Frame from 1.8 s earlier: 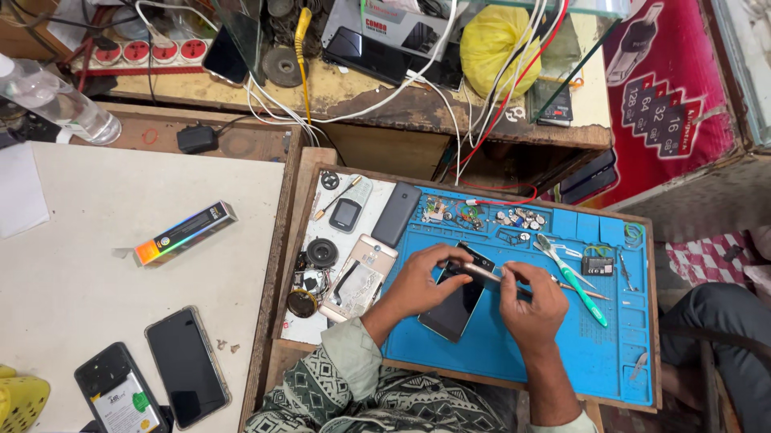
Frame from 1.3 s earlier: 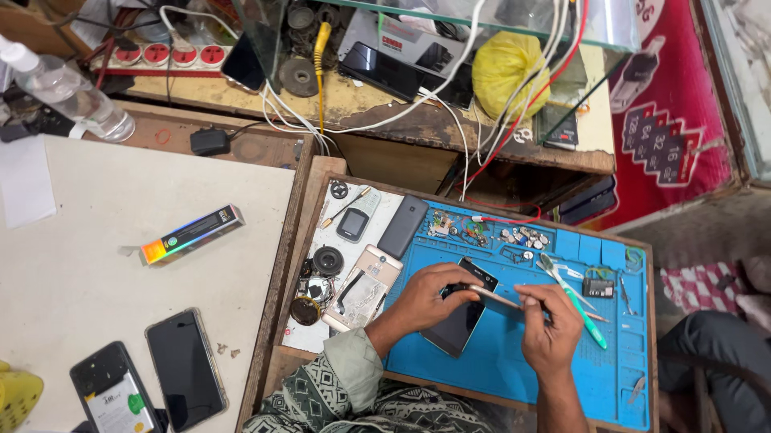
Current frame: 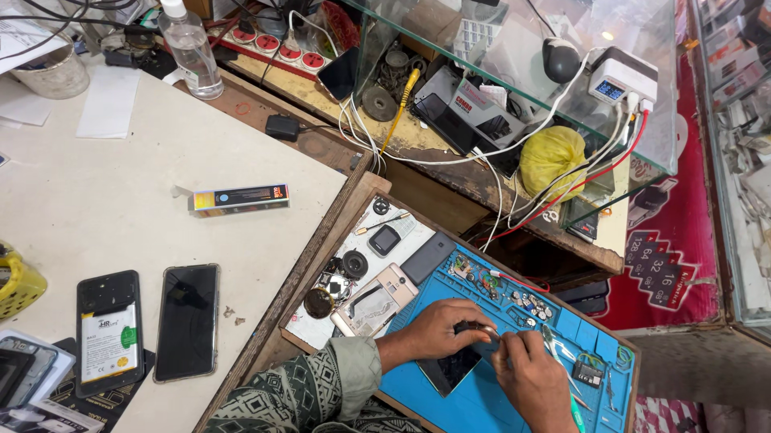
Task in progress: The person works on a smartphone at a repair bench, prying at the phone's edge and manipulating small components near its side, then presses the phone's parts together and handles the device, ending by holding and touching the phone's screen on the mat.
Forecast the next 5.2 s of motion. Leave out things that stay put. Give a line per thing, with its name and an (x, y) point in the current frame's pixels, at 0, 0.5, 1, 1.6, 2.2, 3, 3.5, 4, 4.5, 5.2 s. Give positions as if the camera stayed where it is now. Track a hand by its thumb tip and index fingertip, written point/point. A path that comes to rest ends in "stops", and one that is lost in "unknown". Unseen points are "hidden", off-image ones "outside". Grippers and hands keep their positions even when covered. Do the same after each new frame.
gold smartphone: (489, 342) (497, 350) (494, 353) (509, 376) (509, 373) (501, 369) stops
left hand: (488, 343)/(492, 328) (486, 348)/(490, 335) (488, 356)/(493, 342) (485, 366)/(488, 349) (480, 354)/(485, 338) (481, 372)/(490, 348) (451, 317)/(448, 313) (453, 317)/(447, 313) (450, 318)/(446, 317) (445, 309)/(443, 310)
right hand: (499, 344)/(507, 340) (500, 352)/(504, 346) (497, 360)/(505, 356) (543, 375)/(537, 367) (562, 406)/(569, 403) (477, 397)/(509, 348) (482, 392)/(521, 357) stops

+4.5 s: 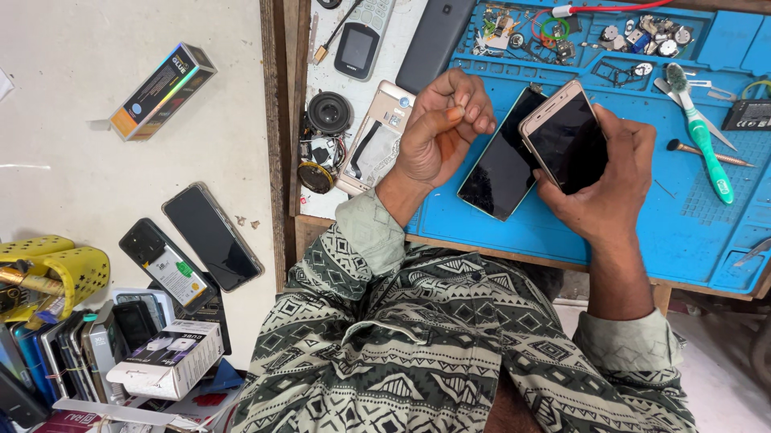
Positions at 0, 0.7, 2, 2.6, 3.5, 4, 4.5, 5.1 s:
gold smartphone: (566, 138) (566, 139) (608, 131) (597, 115) (581, 109) (585, 112) (587, 113) (584, 119)
left hand: (460, 108)/(457, 108) (448, 99)/(449, 100) (533, 125)/(527, 87) (555, 106)/(548, 69) (553, 101)/(545, 85) (556, 105)/(545, 63) (559, 111)/(550, 72) (561, 117)/(566, 82)
right hand: (543, 175)/(596, 115) (544, 176)/(598, 115) (556, 161)/(646, 105) (542, 143)/(637, 79) (534, 140)/(605, 80) (535, 138)/(611, 83) (537, 138)/(610, 86) (536, 144)/(600, 90)

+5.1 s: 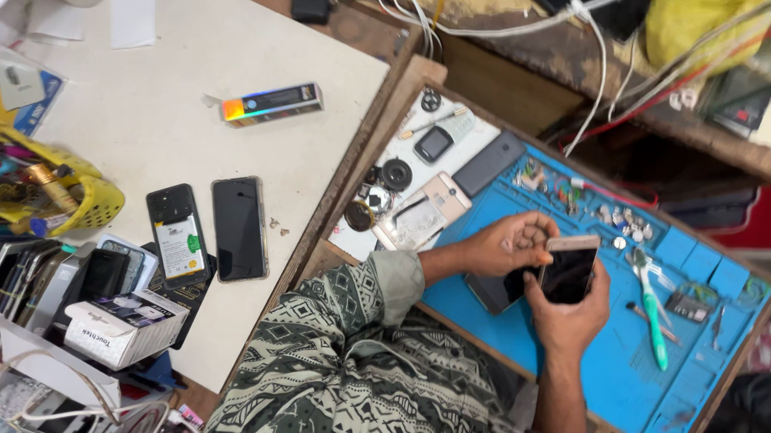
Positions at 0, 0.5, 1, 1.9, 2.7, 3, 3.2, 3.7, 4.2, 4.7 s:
gold smartphone: (567, 269) (561, 281) (539, 299) (546, 303) (539, 299) (540, 289) (541, 282) (542, 289) (576, 314) (577, 325)
left hand: (553, 260)/(561, 237) (533, 280)/(540, 246) (534, 283)/(560, 263) (536, 284)/(544, 281) (540, 294)/(547, 285) (536, 286)/(547, 277) (532, 279)/(549, 267) (543, 289)/(564, 271) (572, 321)/(602, 302) (590, 345)/(603, 317)
right hand: (528, 274)/(583, 253) (519, 287)/(580, 271) (521, 321)/(542, 278) (534, 296)/(555, 294) (537, 296)/(549, 299) (548, 303)/(549, 289) (550, 302)/(551, 282) (552, 306)/(562, 282) (577, 324)/(596, 321) (575, 342)/(604, 340)

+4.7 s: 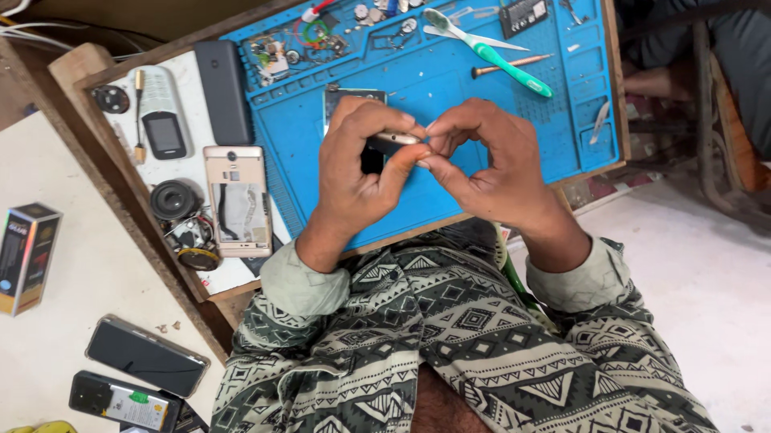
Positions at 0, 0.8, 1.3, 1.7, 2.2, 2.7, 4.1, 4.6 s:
gold smartphone: (404, 144) (416, 147) (405, 146) (382, 132) (376, 124) (371, 127) (365, 143) (362, 162)
SIM card tray: hidden (446, 158) (413, 136) (390, 108) (433, 78) (442, 93) (399, 95) (399, 95)
left hand: (431, 148)/(407, 118) (437, 154)/(414, 122) (405, 133)/(380, 126) (382, 108)/(364, 105) (356, 88)/(342, 89) (348, 101)/(330, 91) (307, 101)/(306, 89) (304, 94)/(307, 82)
right hand: (425, 156)/(436, 131) (442, 167)/(463, 132) (418, 140)/(429, 128) (399, 106)/(413, 107) (465, 63)/(470, 65) (468, 84)/(471, 84) (448, 91)/(451, 85) (392, 78)/(392, 77)

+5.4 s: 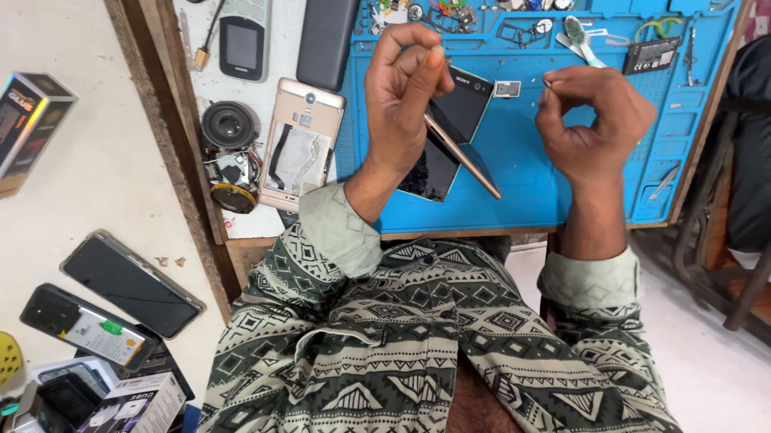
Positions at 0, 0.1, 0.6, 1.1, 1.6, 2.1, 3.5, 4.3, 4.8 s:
gold smartphone: (455, 147) (457, 148) (457, 151) (446, 151) (444, 152) (447, 151) (446, 154) stops
SIM card tray: (507, 89) (507, 89) (507, 89) (507, 89) (507, 93) (502, 91) (508, 96) (483, 101) (505, 95)
tiny SIM card: (547, 83) (555, 91) (556, 91) (533, 92) hidden hidden hidden hidden hidden
left hand: (437, 59)/(437, 44) (435, 60)/(435, 45) (434, 60)/(434, 42) (399, 47)/(419, 52) (396, 51)/(419, 52) (414, 54)/(423, 63) (409, 51)/(422, 60) (402, 73)/(405, 79) (390, 59)/(419, 65)
right hand: (543, 80)/(556, 84) (552, 93)/(565, 100) (557, 91)/(577, 86) (547, 100)/(542, 94) (533, 95)/(530, 90) (516, 93)/(510, 90) (525, 104)/(518, 94) (480, 100)/(486, 96) (517, 105)/(506, 88)

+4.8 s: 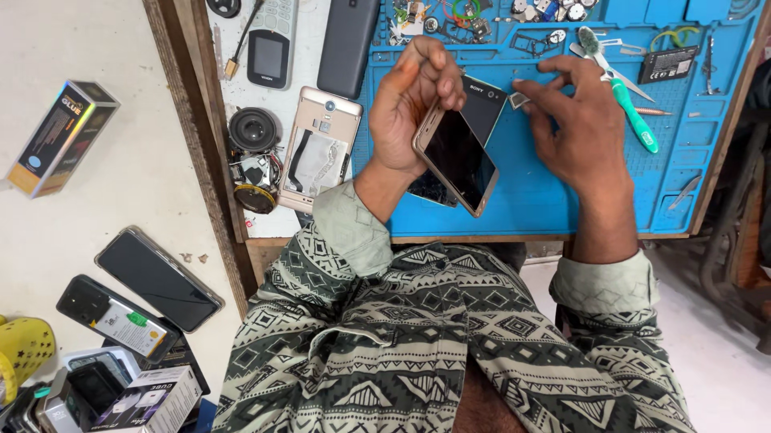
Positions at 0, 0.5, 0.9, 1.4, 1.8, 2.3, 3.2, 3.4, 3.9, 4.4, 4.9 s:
gold smartphone: (457, 156) (491, 151) (507, 138) (513, 153) (513, 159) (515, 159) (517, 156) (518, 155) (521, 155) (520, 154) (515, 150)
SIM card tray: (520, 99) (543, 93) (563, 102) (562, 126) (550, 139) (554, 135) (570, 132) (571, 132) (570, 132) (564, 130) (541, 121)
left hand: (408, 62)/(436, 68) (471, 102)/(487, 87) (499, 97)/(496, 83) (504, 121)/(477, 105) (502, 129)/(471, 105) (504, 129)/(471, 105) (502, 121)/(474, 105) (502, 119)/(476, 106) (504, 120)/(476, 106) (505, 119)/(478, 108) (509, 116)/(475, 106)
right hand: (532, 109)/(521, 92) (551, 97)/(556, 94) (560, 106)/(582, 92) (558, 127)/(578, 120) (549, 141)/(568, 141) (551, 136)/(579, 128) (575, 129)/(601, 125) (577, 129)/(600, 131) (572, 130)/(598, 119) (564, 127)/(588, 111) (545, 121)/(563, 120)

